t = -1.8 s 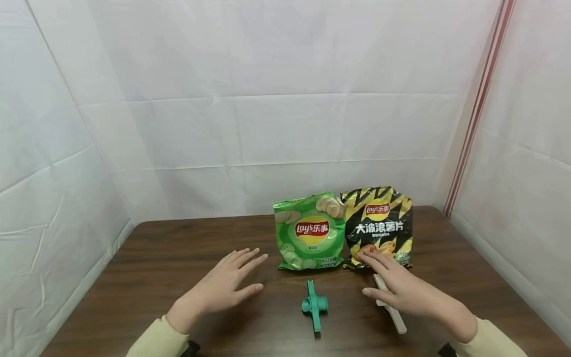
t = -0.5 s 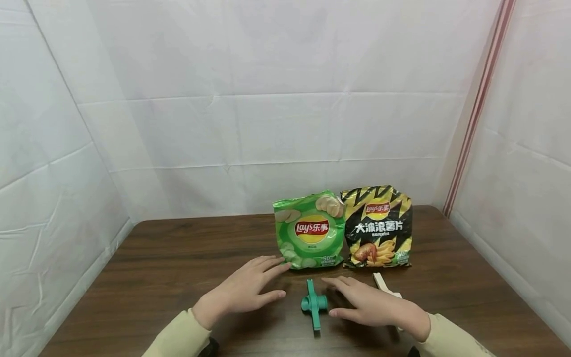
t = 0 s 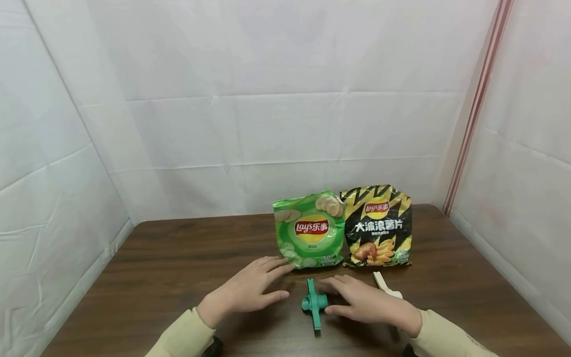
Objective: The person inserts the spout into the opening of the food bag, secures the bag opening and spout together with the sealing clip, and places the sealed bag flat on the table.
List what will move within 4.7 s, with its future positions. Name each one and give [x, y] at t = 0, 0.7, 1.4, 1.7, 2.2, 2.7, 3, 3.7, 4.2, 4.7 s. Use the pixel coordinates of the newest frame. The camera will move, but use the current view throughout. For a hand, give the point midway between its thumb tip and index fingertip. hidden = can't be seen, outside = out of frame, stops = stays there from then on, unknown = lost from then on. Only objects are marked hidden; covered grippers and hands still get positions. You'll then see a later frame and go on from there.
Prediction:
teal sealing clip: [314, 303] [314, 304] [314, 307] [314, 306] [313, 300] [318, 284] [318, 280] [320, 276] [320, 272] [317, 267]
teal capped spout: [317, 302] [317, 302] [317, 304] [317, 304] [316, 298] [320, 281] [321, 276] [322, 270] [322, 265] [321, 260]
right hand: [314, 290] [315, 296] [316, 297] [316, 296] [315, 288] [318, 272] [317, 266] [314, 261] [314, 253] [312, 247]

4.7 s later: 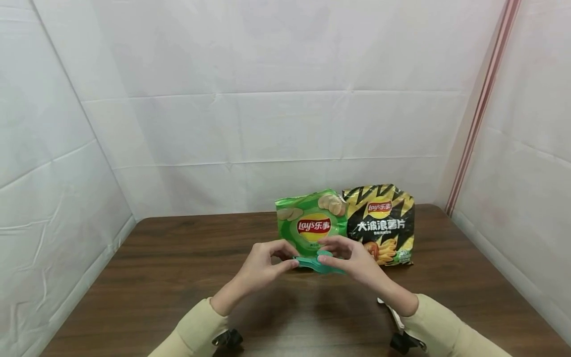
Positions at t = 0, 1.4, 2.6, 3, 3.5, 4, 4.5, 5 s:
teal sealing clip: [319, 266] [315, 271] [315, 268] [315, 269] [313, 272] [313, 273] [313, 277] [312, 282]
teal capped spout: [323, 259] [320, 263] [321, 260] [320, 261] [319, 264] [318, 264] [317, 267] [316, 270]
left hand: [294, 257] [288, 261] [286, 255] [286, 258] [284, 261] [283, 264] [284, 267] [284, 273]
right hand: [313, 246] [310, 257] [310, 254] [310, 255] [307, 258] [307, 258] [306, 261] [304, 264]

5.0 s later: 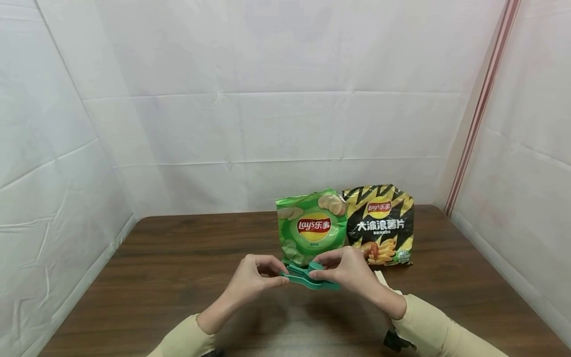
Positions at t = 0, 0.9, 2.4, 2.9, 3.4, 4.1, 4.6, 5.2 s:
teal sealing clip: [312, 281] [317, 300] [318, 305] stops
teal capped spout: [316, 269] [322, 270] [332, 262] [333, 261] [336, 257] [340, 248] [344, 245] [346, 239]
left hand: [284, 272] [283, 291] [282, 303] [282, 306] [283, 294] [273, 240] [274, 210] [286, 202]
right hand: [304, 264] [313, 260] [324, 253] [326, 251] [328, 247] [333, 239] [336, 235] [341, 230]

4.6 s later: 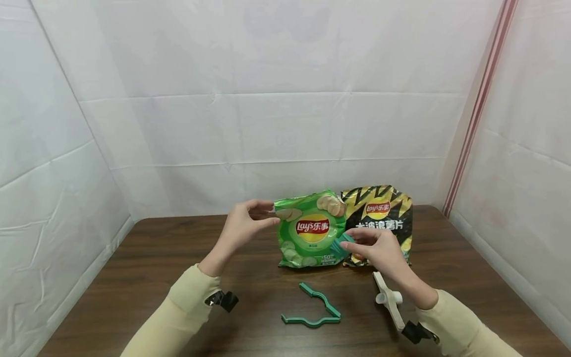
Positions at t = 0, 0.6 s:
left hand: [272, 211] [285, 203]

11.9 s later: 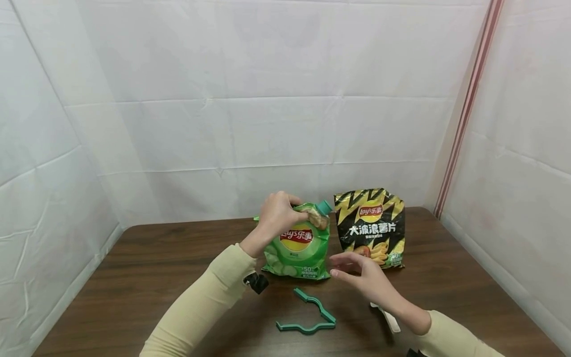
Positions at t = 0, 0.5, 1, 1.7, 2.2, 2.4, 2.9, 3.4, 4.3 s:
teal sealing clip: [311, 315] [311, 315] [311, 315] [311, 315] [313, 315] [313, 310] [316, 302] [322, 291] [343, 269]
right hand: [323, 261] [318, 279] [314, 299] [316, 317] [321, 317] [322, 313] [328, 306] [335, 298] [354, 279]

